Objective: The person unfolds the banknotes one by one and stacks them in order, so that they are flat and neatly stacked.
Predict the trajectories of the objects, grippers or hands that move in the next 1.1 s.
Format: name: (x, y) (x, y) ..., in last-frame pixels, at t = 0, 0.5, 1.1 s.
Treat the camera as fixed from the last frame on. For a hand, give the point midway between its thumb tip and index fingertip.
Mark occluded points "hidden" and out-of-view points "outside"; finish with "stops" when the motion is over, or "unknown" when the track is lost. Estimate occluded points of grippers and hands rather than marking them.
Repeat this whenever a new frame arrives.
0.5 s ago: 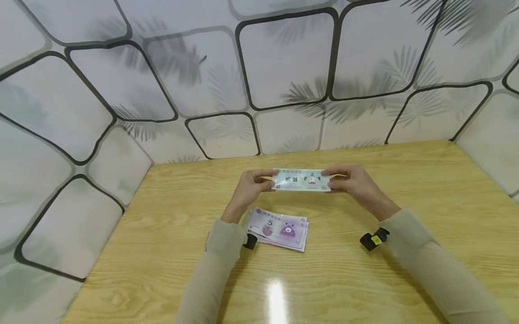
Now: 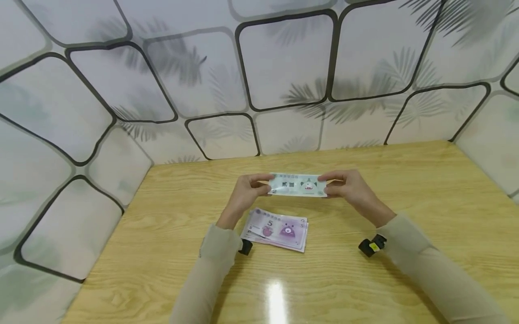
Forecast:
pale green banknote: (298, 185) (295, 191) (289, 202)
left hand: (273, 183) (270, 189) (264, 199)
right hand: (322, 185) (319, 192) (312, 203)

